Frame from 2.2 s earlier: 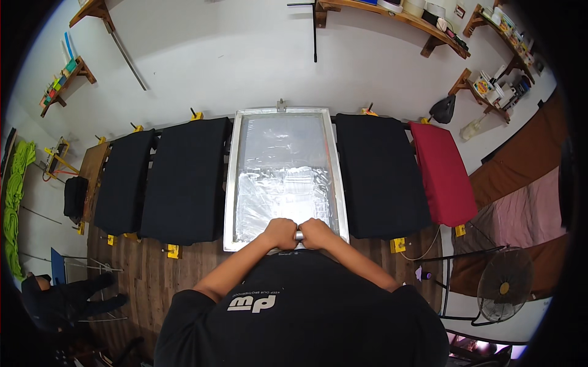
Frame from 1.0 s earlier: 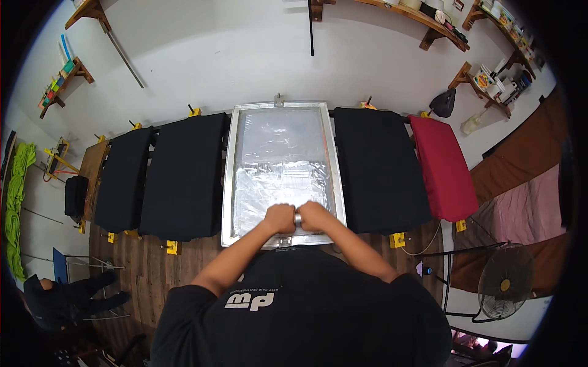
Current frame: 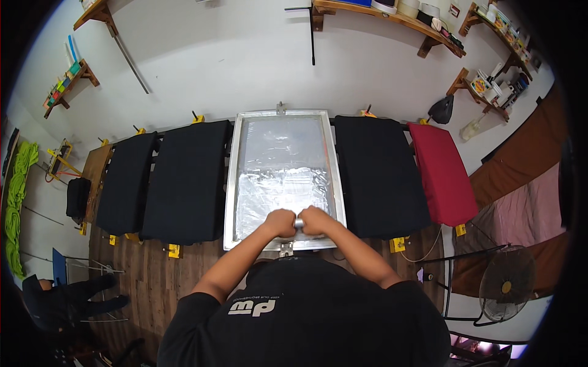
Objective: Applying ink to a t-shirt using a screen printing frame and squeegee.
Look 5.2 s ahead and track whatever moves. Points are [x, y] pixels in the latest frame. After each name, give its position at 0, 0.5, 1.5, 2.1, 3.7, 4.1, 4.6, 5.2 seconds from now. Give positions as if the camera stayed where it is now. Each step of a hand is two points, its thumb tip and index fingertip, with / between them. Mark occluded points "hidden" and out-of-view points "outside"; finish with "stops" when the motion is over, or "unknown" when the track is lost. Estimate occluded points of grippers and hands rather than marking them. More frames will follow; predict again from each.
metal-handled squeegee: [299, 223] [297, 226] [298, 221] [297, 236] [297, 233] [298, 227] [297, 199] [297, 234]
left hand: [291, 228]/[289, 225] [290, 231]/[289, 226] [290, 227]/[288, 224] [291, 239]/[289, 235] [292, 240]/[290, 235] [291, 227]/[292, 220] [291, 203]/[290, 198] [290, 239]/[288, 234]
right hand: [307, 227]/[305, 223] [306, 229]/[304, 225] [305, 225]/[303, 222] [304, 239]/[302, 234] [304, 238]/[305, 235] [304, 226]/[301, 221] [303, 204]/[302, 200] [304, 238]/[304, 234]

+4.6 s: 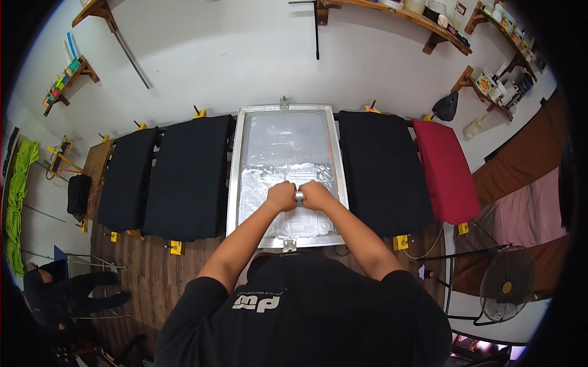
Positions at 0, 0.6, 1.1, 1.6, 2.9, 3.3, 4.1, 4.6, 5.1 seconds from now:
metal-handled squeegee: [300, 195] [300, 231] [300, 222] [300, 201] [299, 206] [301, 216] [300, 236] [299, 210] [300, 215]
left hand: [293, 199]/[292, 195] [293, 236]/[291, 231] [295, 222]/[295, 215] [292, 203]/[291, 199] [291, 213]/[290, 209] [291, 221]/[289, 220] [293, 239]/[292, 232] [290, 215]/[289, 211] [291, 220]/[291, 216]
right hand: [306, 200]/[305, 197] [307, 235]/[307, 231] [308, 222]/[306, 217] [307, 206]/[305, 202] [306, 212]/[304, 209] [308, 222]/[308, 218] [307, 237]/[305, 232] [307, 214]/[305, 211] [308, 219]/[306, 217]

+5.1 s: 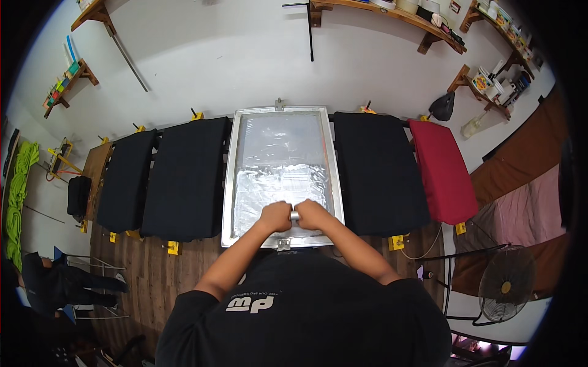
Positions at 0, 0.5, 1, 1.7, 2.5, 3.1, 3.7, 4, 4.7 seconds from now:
metal-handled squeegee: [295, 216] [297, 241] [294, 205] [291, 228] [295, 210] [294, 201] [294, 224] [296, 220] [294, 217]
left hand: [286, 220]/[286, 216] [290, 241]/[289, 234] [286, 210]/[287, 204] [287, 233]/[286, 225] [288, 213]/[287, 207] [289, 204]/[287, 199] [285, 230]/[285, 226] [289, 223]/[289, 218] [287, 221]/[286, 217]
right hand: [303, 220]/[301, 217] [304, 239]/[302, 235] [302, 210]/[299, 206] [297, 233]/[297, 228] [301, 215]/[300, 210] [300, 206]/[300, 202] [302, 229]/[302, 225] [303, 222]/[300, 218] [303, 220]/[300, 216]

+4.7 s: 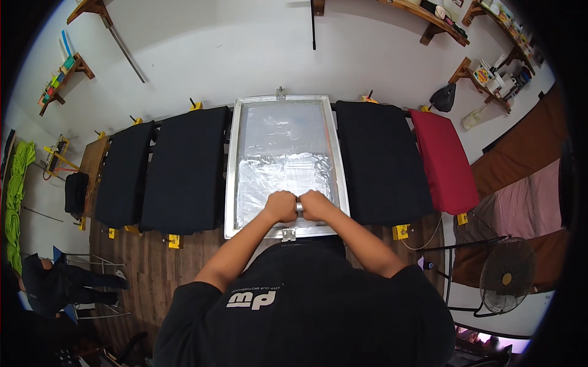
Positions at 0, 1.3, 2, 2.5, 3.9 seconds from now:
metal-handled squeegee: [299, 207] [300, 207] [301, 217] [299, 190] [302, 197]
left hand: [292, 211]/[290, 207] [294, 211]/[292, 206] [294, 219]/[293, 213] [292, 196]/[291, 192] [295, 204]/[293, 199]
right hand: [307, 211]/[304, 207] [306, 211]/[305, 206] [307, 218]/[304, 212] [307, 196]/[305, 192] [309, 203]/[307, 199]

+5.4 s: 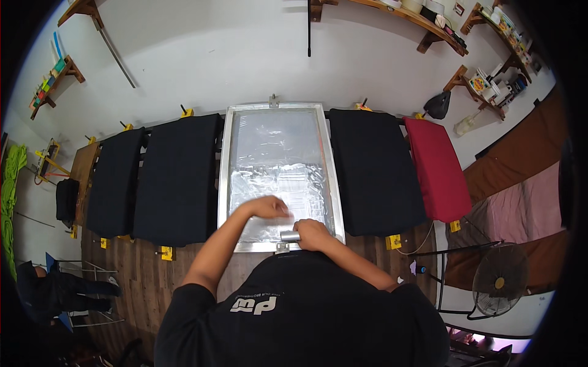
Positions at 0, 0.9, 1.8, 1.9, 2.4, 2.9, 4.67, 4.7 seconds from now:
metal-handled squeegee: [297, 236] [297, 238] [298, 239] [298, 238] [298, 237] [297, 236] [295, 216] [295, 211]
left hand: [286, 217]/[282, 210] [276, 164]/[254, 147] [285, 171]/[267, 146] unknown
right hand: [301, 239]/[300, 234] [302, 240]/[299, 235] [303, 242]/[298, 235] [303, 242]/[298, 235] [299, 240]/[295, 234] [302, 239]/[298, 232] [301, 222]/[300, 217] [302, 217]/[300, 212]

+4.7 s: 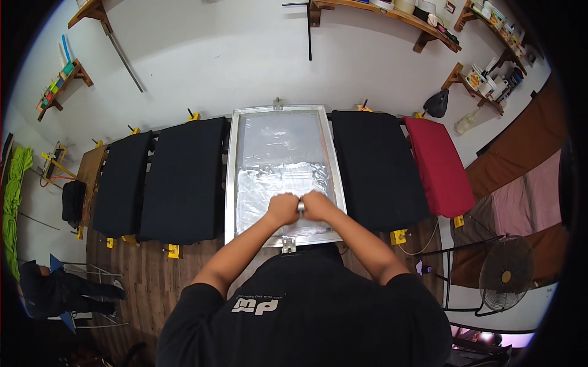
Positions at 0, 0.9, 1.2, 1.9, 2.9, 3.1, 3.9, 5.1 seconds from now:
metal-handled squeegee: [300, 206] [298, 201] [298, 232] [299, 226] [299, 198] [300, 207] [301, 227] [300, 208]
left hand: [294, 212]/[292, 209] [292, 209]/[290, 205] [293, 233]/[291, 229] [294, 231]/[289, 228] [296, 204]/[292, 201] [293, 212]/[290, 209] [296, 227]/[295, 221] [292, 214]/[291, 210]
right hand: [307, 212]/[305, 208] [303, 208]/[303, 205] [304, 233]/[303, 228] [306, 231]/[305, 227] [306, 205]/[305, 201] [305, 212]/[304, 207] [308, 226]/[305, 220] [306, 214]/[304, 209]

